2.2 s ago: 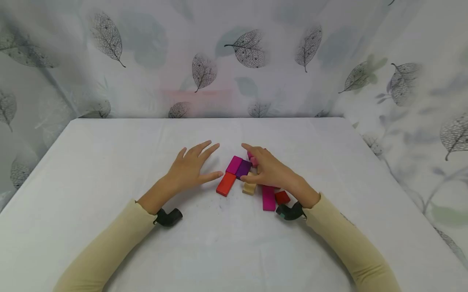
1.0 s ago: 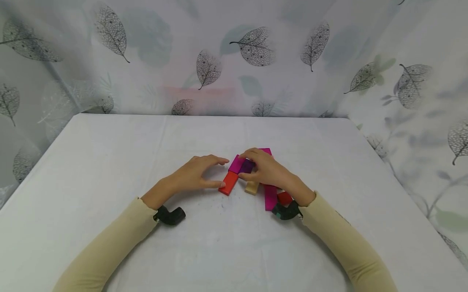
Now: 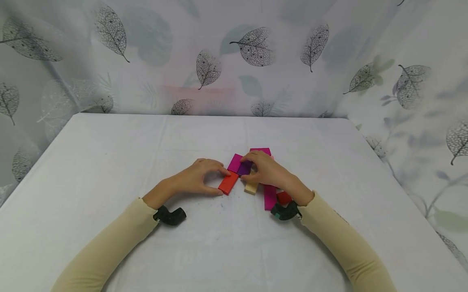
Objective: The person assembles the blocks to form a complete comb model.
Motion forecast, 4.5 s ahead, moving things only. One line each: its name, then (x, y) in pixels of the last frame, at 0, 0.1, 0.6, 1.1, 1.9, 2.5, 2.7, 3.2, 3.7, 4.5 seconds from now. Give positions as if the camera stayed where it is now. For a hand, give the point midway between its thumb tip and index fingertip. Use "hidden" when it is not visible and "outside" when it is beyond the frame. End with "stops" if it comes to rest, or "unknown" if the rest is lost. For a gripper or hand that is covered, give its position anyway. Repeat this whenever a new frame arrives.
red rectangular block: (228, 183) (228, 183) (228, 183) (229, 183) (232, 184) (235, 183) stops
left hand: (227, 185) (227, 185) (227, 185) (227, 186) (230, 188) (234, 188) (235, 188) stops

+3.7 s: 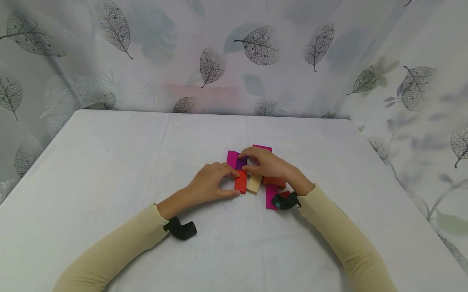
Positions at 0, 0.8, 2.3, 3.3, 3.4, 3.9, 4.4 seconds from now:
magenta rectangular block: (232, 159) (232, 159) (232, 159) (231, 158) (231, 157) (234, 152) (238, 150)
right hand: (244, 164) (243, 165) (235, 160) (233, 159) (233, 158) (236, 154) (240, 151)

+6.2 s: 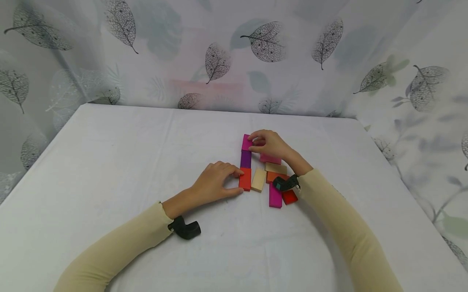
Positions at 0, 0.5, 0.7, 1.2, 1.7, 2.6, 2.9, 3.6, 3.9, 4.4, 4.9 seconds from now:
right hand: (251, 145) (251, 146) (251, 145) (250, 145) (250, 146) (255, 146) (254, 150) (256, 157) (259, 160) (261, 167) (261, 177)

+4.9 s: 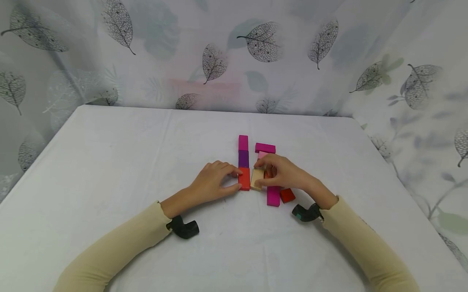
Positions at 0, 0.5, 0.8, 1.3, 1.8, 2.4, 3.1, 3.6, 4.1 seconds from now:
natural wood rectangular block: (257, 178) (258, 179) (257, 178) (258, 179) (258, 178) (259, 177) (257, 183) (254, 188) (253, 192)
right hand: (258, 176) (258, 180) (258, 181) (258, 181) (259, 179) (260, 180) (258, 185) (255, 192) (254, 195)

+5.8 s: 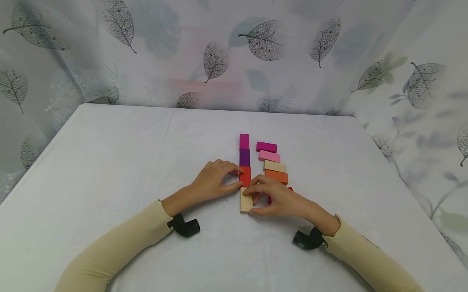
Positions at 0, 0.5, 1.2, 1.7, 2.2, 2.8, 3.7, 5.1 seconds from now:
right hand: (249, 206) (249, 206) (250, 202) (253, 198) (258, 192) (266, 182) (271, 178) (278, 181)

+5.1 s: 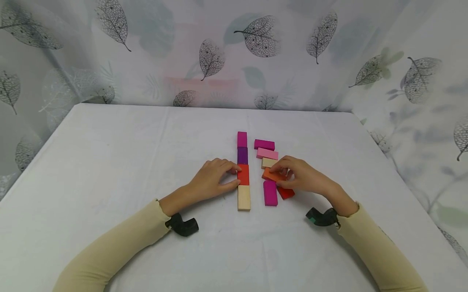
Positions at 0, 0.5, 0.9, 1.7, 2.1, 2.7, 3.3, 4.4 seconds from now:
orange rectangular block: (274, 176) (271, 178) (270, 180) (269, 182) (269, 182) (270, 182) (269, 178) (263, 165)
right hand: (276, 179) (273, 181) (271, 182) (270, 185) (270, 185) (270, 184) (270, 179) (264, 167)

